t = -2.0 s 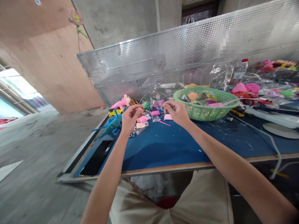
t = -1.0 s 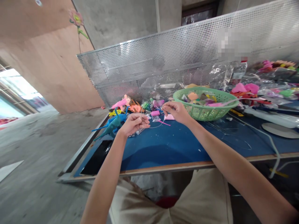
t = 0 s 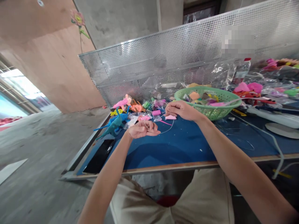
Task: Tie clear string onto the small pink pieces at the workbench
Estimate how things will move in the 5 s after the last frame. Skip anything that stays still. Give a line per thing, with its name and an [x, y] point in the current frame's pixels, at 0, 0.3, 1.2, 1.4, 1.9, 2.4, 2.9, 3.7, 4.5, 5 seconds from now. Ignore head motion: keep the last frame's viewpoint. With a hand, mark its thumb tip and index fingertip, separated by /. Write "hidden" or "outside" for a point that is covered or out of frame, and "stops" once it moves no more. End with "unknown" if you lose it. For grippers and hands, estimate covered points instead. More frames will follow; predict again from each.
thin silver wire loop: [165, 129] [169, 128] [169, 123] [163, 121] [158, 122] [154, 112] [157, 120] [156, 112] [161, 122] [160, 123]
left hand: [146, 129]/[149, 130] [149, 132]/[151, 132] [152, 122]/[149, 122] [150, 116]/[148, 118] [147, 111]/[147, 112] [144, 109]/[145, 109] [146, 114]/[148, 113] [146, 111]/[145, 110] [147, 119]/[150, 118] [147, 120]/[147, 121]
right hand: [166, 108]/[168, 115] [166, 109]/[168, 113] [178, 110]/[175, 115] [178, 118]/[172, 120] [170, 120]/[165, 120] [165, 104]/[165, 109] [164, 108]/[165, 113] [167, 107]/[166, 112] stops

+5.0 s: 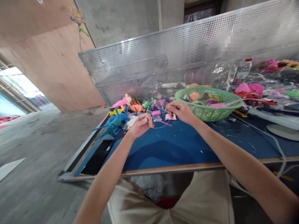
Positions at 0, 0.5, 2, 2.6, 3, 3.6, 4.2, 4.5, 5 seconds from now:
thin silver wire loop: [161, 124] [161, 121] [149, 117] [154, 115] [157, 124] [157, 118] [157, 124] [158, 125] [155, 121]
left hand: [147, 120]/[147, 121] [148, 116]/[146, 117] [142, 110]/[143, 109] [143, 110]/[146, 109] [145, 117]/[147, 116] [146, 114]/[145, 114] [146, 114]/[142, 121] [147, 113]/[141, 123] [147, 114]/[153, 117]
right hand: [167, 107]/[167, 112] [169, 104]/[169, 109] [155, 117]/[155, 118] [163, 110]/[163, 113] [163, 112]/[163, 116] [165, 110]/[164, 114] [165, 111]/[166, 116] [166, 111]/[171, 117] [162, 117]/[160, 116]

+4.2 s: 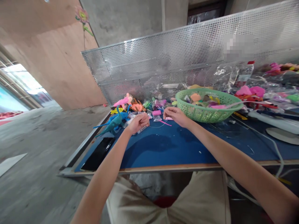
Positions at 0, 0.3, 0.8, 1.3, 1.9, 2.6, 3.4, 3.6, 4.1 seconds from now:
thin silver wire loop: [157, 124] [157, 125] [155, 121] [159, 123] [171, 144] [172, 144] [170, 143] [169, 144] [169, 142]
left hand: [146, 113]/[142, 120] [147, 113]/[141, 122] [148, 113]/[153, 117] [154, 130]/[157, 125] [170, 178]/[171, 145] [169, 168]/[169, 145] [168, 170]/[168, 145] [169, 171]/[168, 146] [162, 129]/[161, 124]
right hand: [165, 111]/[165, 116] [166, 111]/[171, 117] [162, 116]/[160, 116] [168, 119]/[165, 120] [185, 149]/[171, 136] [185, 162]/[173, 134] [179, 159]/[168, 134] [175, 161]/[163, 136] [173, 132]/[173, 127]

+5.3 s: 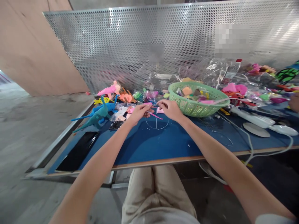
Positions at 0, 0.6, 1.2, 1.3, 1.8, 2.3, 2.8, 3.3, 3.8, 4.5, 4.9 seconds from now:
thin silver wire loop: [157, 120] [156, 120] [153, 114] [153, 113] [153, 110] [152, 117] [157, 109] [153, 114] [152, 114] [150, 115] [150, 116]
left hand: [151, 105]/[154, 108] [153, 104]/[153, 110] [150, 101]/[150, 107] [146, 99]/[146, 106] [144, 98]/[140, 107] [154, 112]/[150, 107] [150, 108]/[151, 109] [147, 110]/[147, 109] [145, 109]/[146, 110] [145, 108]/[145, 106] [146, 109]/[146, 113]
right hand: [160, 104]/[156, 105] [154, 105]/[153, 107] [156, 102]/[156, 102] [157, 102]/[157, 103] [163, 98]/[164, 103] [156, 103]/[155, 107] [164, 95]/[163, 100] [160, 107]/[160, 110] [160, 107]/[161, 110] [159, 109]/[161, 115] [157, 111]/[161, 116]

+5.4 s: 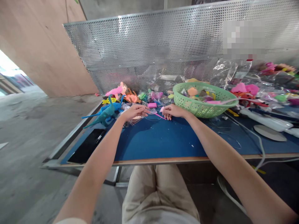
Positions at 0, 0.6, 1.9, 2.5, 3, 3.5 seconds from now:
right hand: [161, 112]/[164, 116] [162, 113]/[164, 116] [161, 116]/[169, 118] [224, 122]/[227, 122] [227, 128]/[226, 130] [233, 122]/[231, 122]

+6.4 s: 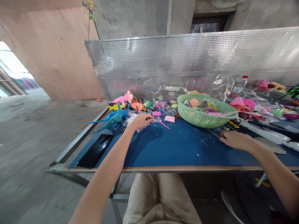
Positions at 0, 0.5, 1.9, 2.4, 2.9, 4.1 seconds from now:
short straight wire piece: [214, 134] [214, 134] [228, 135] [226, 135] [223, 136] [167, 117]

